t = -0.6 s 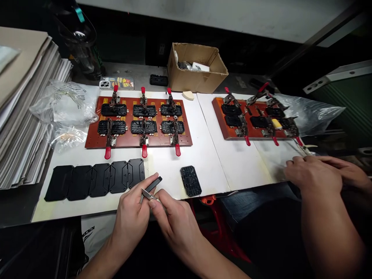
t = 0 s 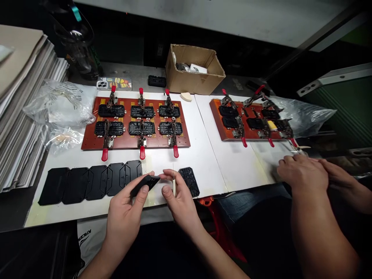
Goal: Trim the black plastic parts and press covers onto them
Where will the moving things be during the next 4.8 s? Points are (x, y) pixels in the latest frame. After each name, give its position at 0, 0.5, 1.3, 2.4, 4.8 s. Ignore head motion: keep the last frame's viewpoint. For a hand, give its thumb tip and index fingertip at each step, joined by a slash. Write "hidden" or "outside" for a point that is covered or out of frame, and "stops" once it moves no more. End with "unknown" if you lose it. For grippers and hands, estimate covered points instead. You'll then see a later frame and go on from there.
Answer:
thick black plastic part: (145, 184) (150, 194) (139, 193) (143, 196) hidden
slim metal trimming knife: (174, 186) (173, 174) (160, 178) hidden hidden
left hand: (148, 186)/(149, 175) (150, 188)/(152, 182) (149, 188)/(154, 179) (150, 192)/(161, 180) unknown
right hand: (165, 182)/(166, 173) (161, 168)/(159, 174) (161, 185)/(153, 191) unknown

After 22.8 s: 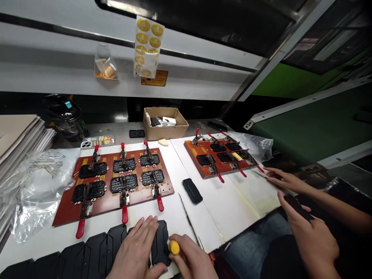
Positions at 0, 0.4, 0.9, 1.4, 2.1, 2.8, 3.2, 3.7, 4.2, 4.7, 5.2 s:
yellow-handled pressing tool: hidden (167, 228) (176, 259) (174, 230) (169, 231) (144, 244) (143, 249) outside (142, 238) (151, 259) (148, 238)
flat black cover: (160, 243) (162, 245) (160, 247) (161, 242) (160, 243) (166, 231) stops
left hand: (157, 261)/(161, 225) (159, 266)/(161, 224) (161, 267)/(161, 225) (160, 265)/(161, 225) (162, 267)/(161, 227) (142, 270)/(139, 231) (141, 270)/(139, 230) (141, 270)/(140, 230) (141, 269)/(137, 225) stops

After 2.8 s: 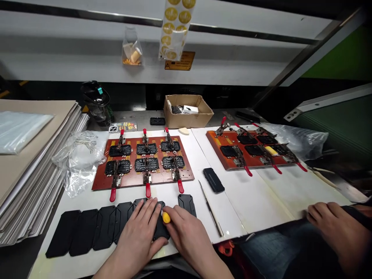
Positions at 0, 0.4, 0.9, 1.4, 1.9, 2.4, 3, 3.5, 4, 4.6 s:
yellow-handled pressing tool: (166, 218) (164, 222) (180, 249) (164, 212) (173, 231) (170, 213) (201, 225) (150, 223) (147, 222) (151, 210)
flat black cover: (159, 221) (157, 219) (160, 222) (160, 224) (160, 222) (160, 222) (170, 211) stops
left hand: (163, 238)/(161, 206) (163, 237)/(161, 206) (163, 238)/(162, 206) (162, 237)/(159, 200) (162, 236)/(159, 202) (163, 237)/(160, 203) (168, 236)/(162, 212) (141, 233)/(141, 199) (142, 237)/(145, 203) (143, 241)/(146, 204)
right hand: (173, 226)/(164, 214) (177, 231)/(162, 218) (187, 248)/(172, 236) (167, 209)/(163, 205) (169, 229)/(165, 221) (172, 222)/(167, 215) (196, 228)/(196, 220) (151, 226)/(144, 218) (154, 231)/(146, 226) (151, 215)/(147, 212)

